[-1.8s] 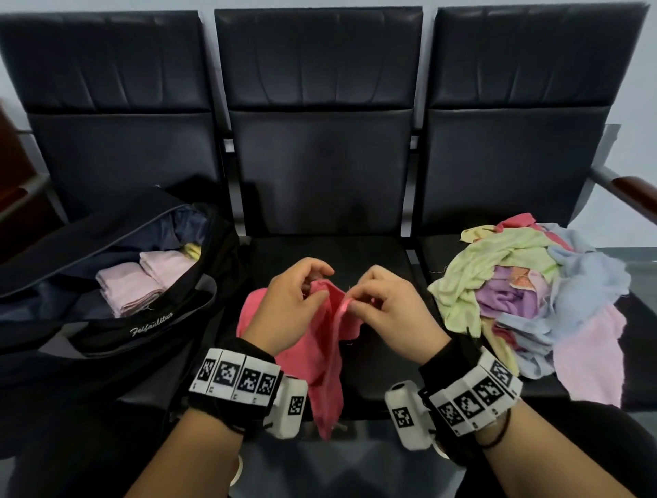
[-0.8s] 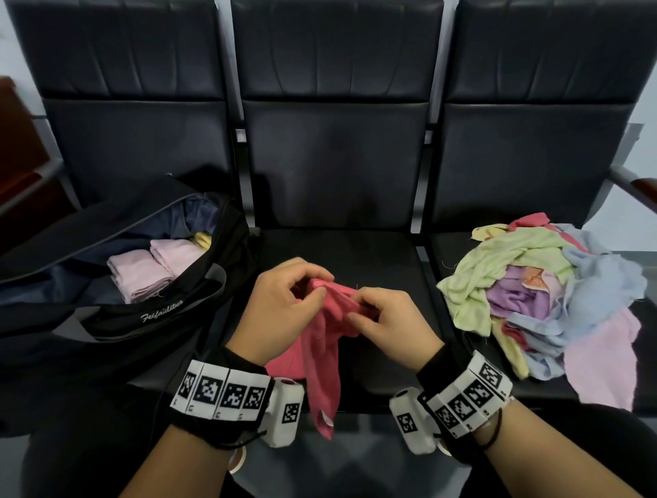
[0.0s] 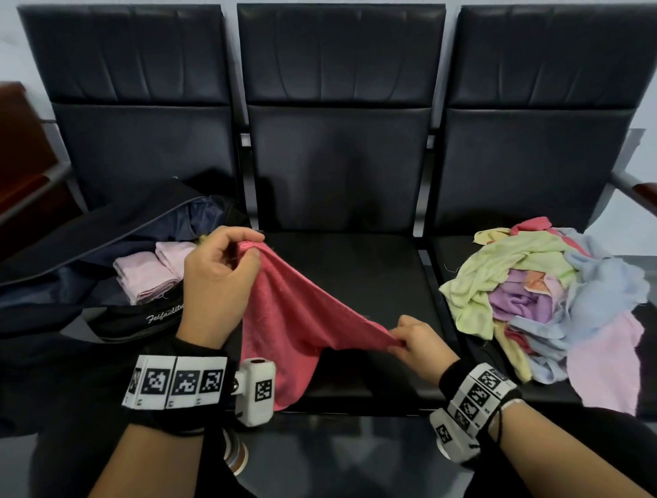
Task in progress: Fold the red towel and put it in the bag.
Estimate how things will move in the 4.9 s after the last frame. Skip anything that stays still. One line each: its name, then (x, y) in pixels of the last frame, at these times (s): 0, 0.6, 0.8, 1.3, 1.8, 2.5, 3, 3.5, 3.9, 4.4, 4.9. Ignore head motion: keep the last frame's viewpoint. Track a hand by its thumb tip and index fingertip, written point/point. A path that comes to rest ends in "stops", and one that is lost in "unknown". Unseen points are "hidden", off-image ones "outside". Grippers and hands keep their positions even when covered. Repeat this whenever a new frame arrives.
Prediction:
red towel: (293, 318) (268, 308) (265, 315) (266, 315) (278, 281) (318, 262) (332, 281) (332, 248) (327, 350) (331, 338) (333, 342)
left hand: (253, 250)/(263, 239) (228, 225)/(240, 213) (227, 231)/(238, 221) (225, 234)/(237, 222) (164, 217)/(175, 206) (140, 185)/(155, 172) (199, 190)/(214, 184) (203, 231)/(214, 224) (225, 324)/(232, 324) (246, 303)/(254, 298) (250, 325)/(253, 317)
right hand: (388, 348)/(384, 349) (360, 349)/(346, 329) (317, 370)/(307, 353) (325, 377)/(316, 358) (413, 248)/(412, 247) (493, 169)/(492, 184) (458, 168)/(450, 169) (458, 233)/(451, 230) (430, 308)/(426, 306) (415, 290)/(415, 292) (406, 316)/(412, 314)

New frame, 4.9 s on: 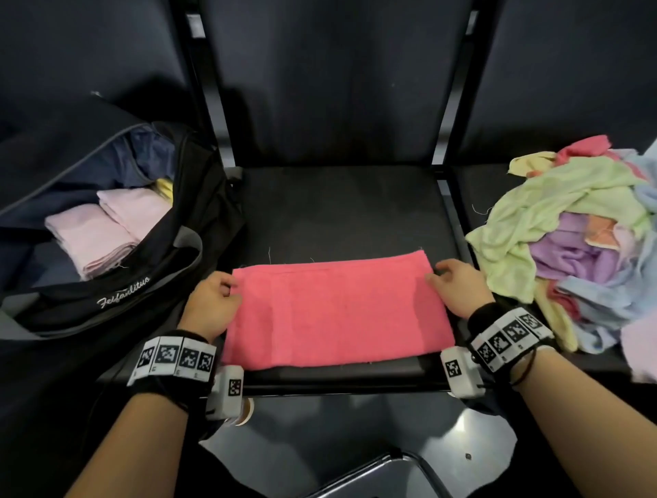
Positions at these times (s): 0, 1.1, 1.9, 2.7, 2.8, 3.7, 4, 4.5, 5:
red towel: (339, 311) (297, 340) (306, 326) (310, 314) (309, 313) (331, 330) (332, 328) (327, 337) (319, 364)
left hand: (236, 296)/(239, 286) (272, 300)/(278, 299) (255, 318)/(267, 297) (289, 332)/(300, 324) (287, 333)/(296, 326) (290, 308)/(287, 313) (291, 307)/(286, 312) (284, 310)/(275, 302) (337, 350)/(342, 305)
right hand: (426, 276)/(433, 271) (299, 309)/(299, 284) (335, 371)/(317, 354) (341, 380)/(325, 334) (350, 356)/(336, 331) (371, 304)/(372, 290) (369, 309)/(375, 283) (363, 318)/(372, 311) (320, 314)/(324, 289)

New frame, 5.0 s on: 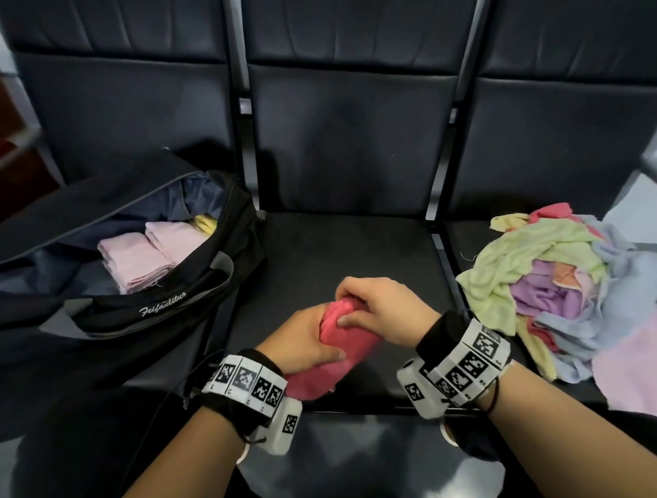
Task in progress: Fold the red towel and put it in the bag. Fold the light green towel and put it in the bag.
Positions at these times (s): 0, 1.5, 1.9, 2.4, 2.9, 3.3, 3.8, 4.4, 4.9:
red towel: (339, 347) (81, 274) (79, 269) (54, 261) (88, 279) stops
light green striped towel: (518, 257) (518, 257) (518, 257) (518, 257) (518, 257) (512, 257) (497, 260) (422, 265) (362, 290)
left hand: (347, 356)/(351, 319) (64, 287)/(59, 272) (76, 282)/(72, 279) (87, 283)/(94, 276) (321, 235)/(330, 232) (486, 273)/(499, 269) (489, 267)/(496, 261) (449, 231)/(478, 218) (268, 265)/(283, 263)
right hand: (336, 320)/(339, 301) (83, 288)/(86, 267) (94, 303)/(89, 288) (103, 301)/(108, 296) (399, 253)/(393, 246) (562, 279)/(549, 260) (539, 277)/(529, 259) (488, 233)/(497, 228) (382, 255)/(382, 254)

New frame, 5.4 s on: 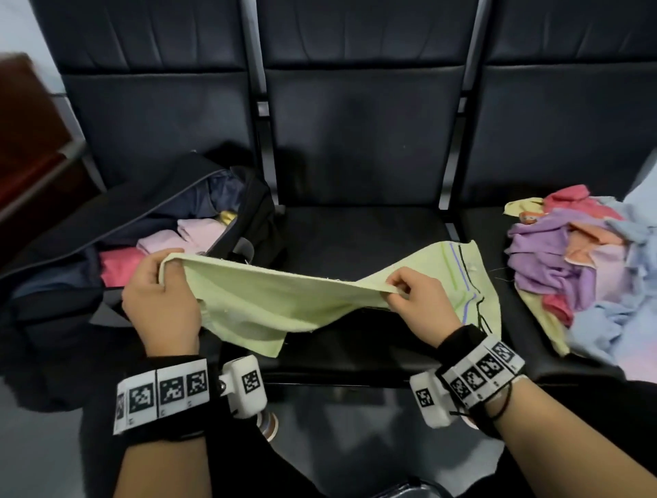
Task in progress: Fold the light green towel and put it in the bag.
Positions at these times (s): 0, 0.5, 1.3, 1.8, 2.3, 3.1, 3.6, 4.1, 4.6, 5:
light green striped towel: (323, 298) (369, 305) (385, 282) (358, 275) (381, 307) (378, 312) (380, 315) (383, 321) (365, 304) (344, 276)
left hand: (169, 261)/(179, 250) (319, 274)/(341, 261) (319, 252)/(323, 254) (257, 235)/(260, 236) (325, 286)/(341, 270) (352, 276)/(351, 271) (367, 280)/(366, 275) (372, 293)/(375, 275) (328, 246)/(339, 238) (254, 196)/(263, 181)
right hand: (388, 294)/(387, 292) (374, 285)/(375, 292) (440, 290)/(426, 281) (453, 276)/(445, 263) (424, 280)/(415, 270) (389, 299)/(373, 289) (368, 280)/(372, 285) (368, 280)/(375, 284) (379, 325)/(401, 322) (422, 276)/(425, 267)

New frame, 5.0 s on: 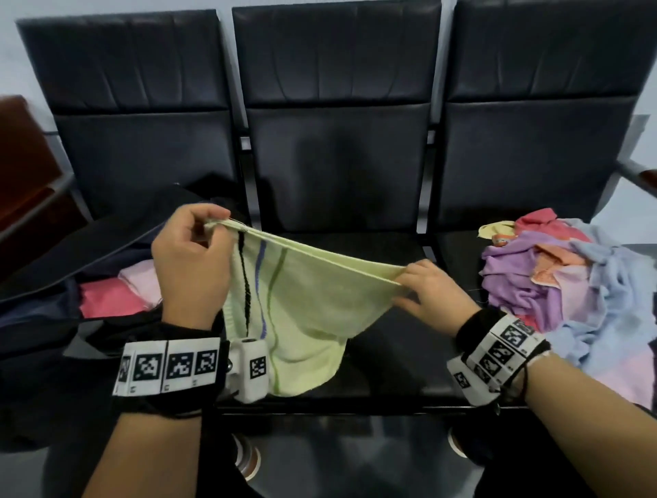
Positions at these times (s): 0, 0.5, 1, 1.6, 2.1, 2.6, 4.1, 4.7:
light green striped towel: (298, 303) (323, 266) (322, 265) (335, 310) (326, 206) (336, 349) (353, 344) (311, 346)
left hand: (218, 229)/(227, 215) (191, 197)/(202, 181) (180, 202)/(197, 190) (203, 215)/(213, 201) (194, 194)/(205, 183) (239, 333)/(250, 331) (279, 339)/(286, 342) (290, 328)/(289, 323)
right hand: (390, 299)/(394, 291) (421, 236)/(414, 233) (447, 202)/(450, 203) (446, 192)/(450, 200) (452, 179)/(454, 184) (430, 304)/(435, 309) (420, 321)/(426, 325) (308, 328)/(309, 316)

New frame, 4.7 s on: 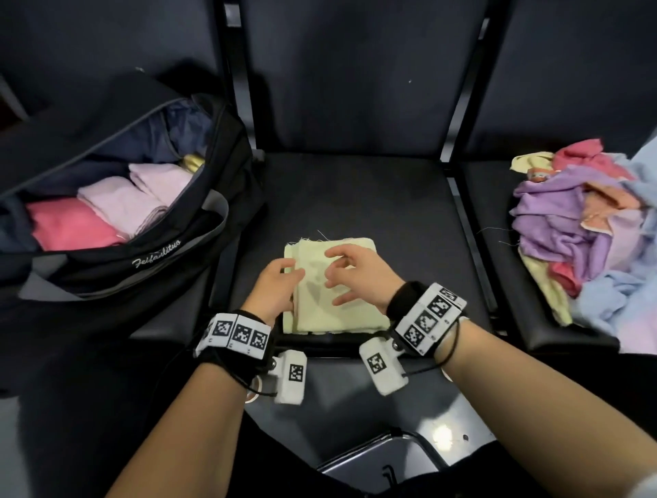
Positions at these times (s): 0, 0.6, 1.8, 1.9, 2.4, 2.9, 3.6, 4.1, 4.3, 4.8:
light green striped towel: (326, 291) (327, 283) (336, 272) (340, 277) (347, 284) (348, 292) (310, 257) (177, 200) (108, 184) outside
left hand: (301, 269)/(299, 263) (292, 291)/(304, 272) (305, 298)/(310, 290) (307, 292)/(309, 285) (312, 269)/(307, 277) (309, 277)/(303, 262) (314, 262)/(312, 234) (136, 194)/(129, 190) outside outside
right hand: (326, 272)/(325, 258) (346, 319)/(337, 305) (375, 288)/(367, 278) (378, 281)/(376, 272) (376, 271)/(382, 260) (372, 284)/(384, 278) (321, 262)/(322, 222) (181, 193)/(176, 169) (111, 175)/(111, 153) (16, 230)/(10, 213)

